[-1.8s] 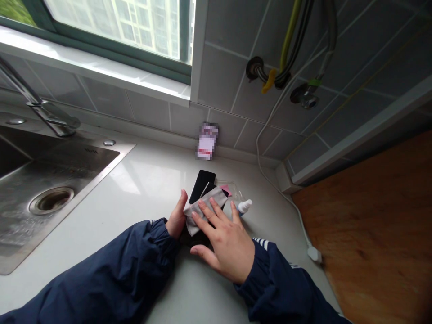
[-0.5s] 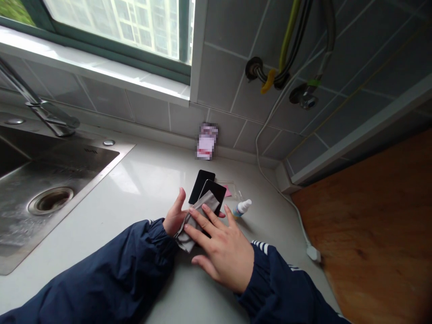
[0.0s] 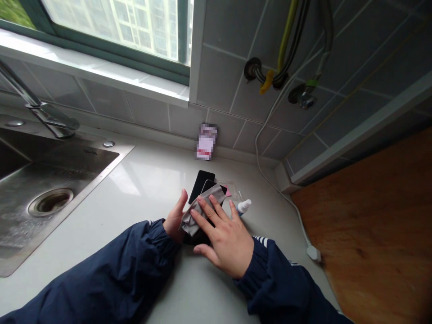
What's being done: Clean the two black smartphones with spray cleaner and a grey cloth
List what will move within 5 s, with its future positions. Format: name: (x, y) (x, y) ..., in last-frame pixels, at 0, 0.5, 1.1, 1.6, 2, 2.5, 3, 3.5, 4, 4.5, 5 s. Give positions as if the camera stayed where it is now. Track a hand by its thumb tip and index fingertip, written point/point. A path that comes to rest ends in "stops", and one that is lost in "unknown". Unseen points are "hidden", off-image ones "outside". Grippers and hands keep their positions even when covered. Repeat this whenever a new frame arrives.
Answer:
black smartphone: (202, 214) (203, 225) (203, 212) (202, 211) (202, 212) (203, 223) (204, 227) (204, 226) (204, 228) (203, 226) (202, 215)
grey cloth: (202, 209) (200, 217) (198, 227) (198, 232) (200, 225) (210, 206) (211, 203) (212, 201) (213, 200) (209, 203) (204, 207)
left hand: (188, 191)/(221, 202) (196, 193)/(216, 198) (192, 192)/(217, 204) (192, 191)/(219, 205) (192, 192)/(215, 202) (196, 194)/(220, 202) (195, 194)/(213, 197) (195, 194)/(213, 196) (197, 196)/(214, 195) (194, 194)/(212, 197) (190, 190)/(212, 196)

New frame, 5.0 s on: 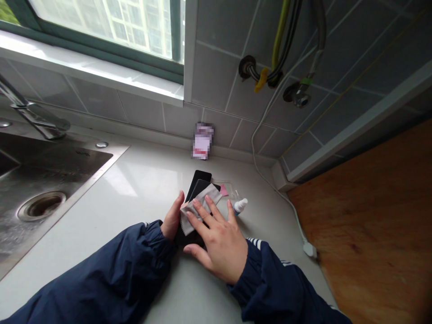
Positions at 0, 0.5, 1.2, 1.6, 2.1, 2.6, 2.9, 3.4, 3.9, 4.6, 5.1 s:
black smartphone: (198, 216) (197, 219) (194, 212) (193, 212) (196, 216) (198, 226) (199, 221) (200, 217) (199, 228) stops
grey cloth: (200, 208) (205, 200) (197, 210) (194, 226) (201, 209) (206, 201) (201, 205) (199, 208) (209, 200) stops
left hand: (186, 191)/(209, 196) (186, 191)/(212, 191) (179, 188)/(211, 196) (179, 188)/(212, 198) (184, 188)/(214, 196) (187, 195)/(213, 195) (183, 193)/(211, 197) (183, 192)/(212, 197) (189, 200)/(209, 197) stops
right hand: (183, 247)/(186, 212) (195, 229)/(199, 198) (187, 246)/(190, 212) (190, 283)/(184, 239) (196, 243)/(196, 210) (190, 236)/(196, 200) (184, 242)/(187, 208) (179, 247)/(186, 210) (191, 228)/(197, 197) (196, 225)/(200, 195) (195, 226)/(201, 195)

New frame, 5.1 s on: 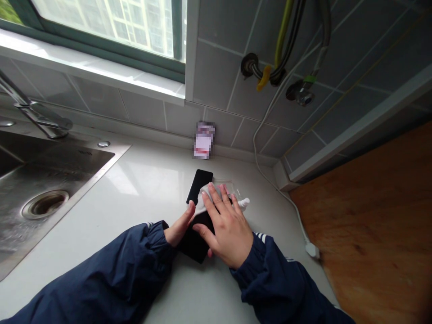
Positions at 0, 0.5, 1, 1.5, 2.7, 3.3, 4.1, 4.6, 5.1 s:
black smartphone: (201, 228) (201, 229) (201, 228) (202, 228) (202, 227) (202, 224) (201, 224) (202, 226) (198, 215)
left hand: (194, 198)/(211, 191) (192, 196)/(213, 196) (191, 197)/(214, 197) (192, 198)/(215, 198) (196, 202)/(212, 194) (193, 199)/(209, 195) (192, 201)/(209, 195) (196, 208)/(210, 194) (188, 195)/(210, 189)
right hand: (196, 225)/(203, 194) (194, 230)/(199, 200) (195, 228)/(199, 197) (193, 231)/(198, 199) (197, 223)/(205, 192) (197, 228)/(205, 194) (199, 221)/(207, 189) (202, 218)/(203, 192) (201, 222)/(205, 192)

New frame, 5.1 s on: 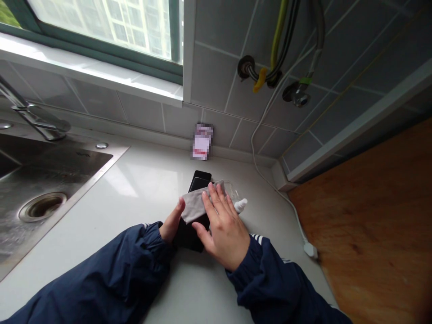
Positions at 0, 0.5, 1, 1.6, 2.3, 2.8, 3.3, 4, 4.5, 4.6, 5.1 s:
black smartphone: (195, 216) (196, 219) (194, 214) (190, 208) (187, 207) (192, 210) (192, 209) (196, 219) stops
grey cloth: (201, 202) (205, 198) (198, 207) (189, 221) (190, 226) (190, 224) (192, 208) (204, 196) stops
left hand: (185, 195)/(208, 190) (186, 196)/(207, 190) (185, 191)/(207, 191) (170, 186)/(201, 187) (171, 184)/(202, 186) (172, 187)/(203, 187) (174, 187)/(203, 185) (182, 200)/(203, 195) stops
right hand: (198, 222)/(202, 193) (195, 221)/(204, 188) (188, 235)/(195, 200) (185, 245)/(189, 210) (190, 254)/(190, 217) (188, 250)/(190, 212) (183, 246)/(192, 205) (189, 229)/(195, 193) (187, 229)/(192, 195) (185, 233)/(189, 197) (189, 226)/(197, 191)

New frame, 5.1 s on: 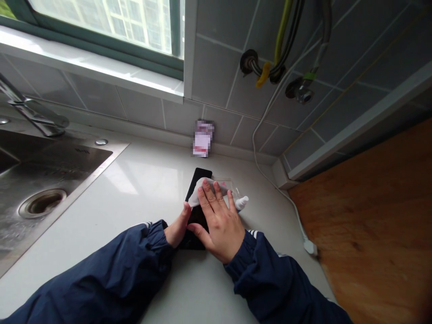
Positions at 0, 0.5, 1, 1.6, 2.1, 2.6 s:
grey cloth: (207, 193) (198, 203) (198, 202) (203, 194) stops
left hand: (184, 199)/(204, 194) (176, 189)/(206, 192) (177, 189)/(207, 191) (182, 198)/(206, 191) stops
right hand: (190, 224)/(198, 189) (180, 239)/(189, 201) (182, 238)/(188, 200) (187, 227)/(195, 192) (185, 227)/(195, 192) (184, 229)/(195, 194)

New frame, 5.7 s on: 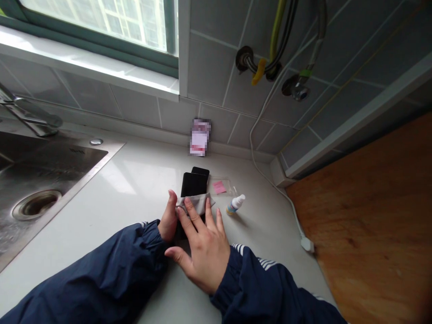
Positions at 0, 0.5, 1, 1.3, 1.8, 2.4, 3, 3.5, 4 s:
black smartphone: (191, 205) (196, 216) (196, 211) (190, 202) (183, 196) (183, 196) (181, 196) (188, 197) (196, 207)
grey cloth: (194, 206) (200, 194) (199, 201) (191, 214) (183, 220) (182, 219) (181, 221) (184, 215) (198, 195)
left hand: (171, 188)/(202, 195) (180, 195)/(209, 190) (178, 190)/(203, 193) (167, 187)/(203, 195) (159, 180)/(197, 190) (173, 186)/(197, 191) (171, 183)/(198, 187) (166, 183)/(207, 190) (187, 193)/(207, 192)
right hand: (164, 254)/(178, 208) (183, 226)/(191, 191) (175, 240)/(184, 200) (160, 265)/(173, 213) (158, 274)/(163, 223) (160, 273)/(166, 221) (157, 277)/(166, 222) (162, 265)/(171, 214) (180, 230)/(191, 192)

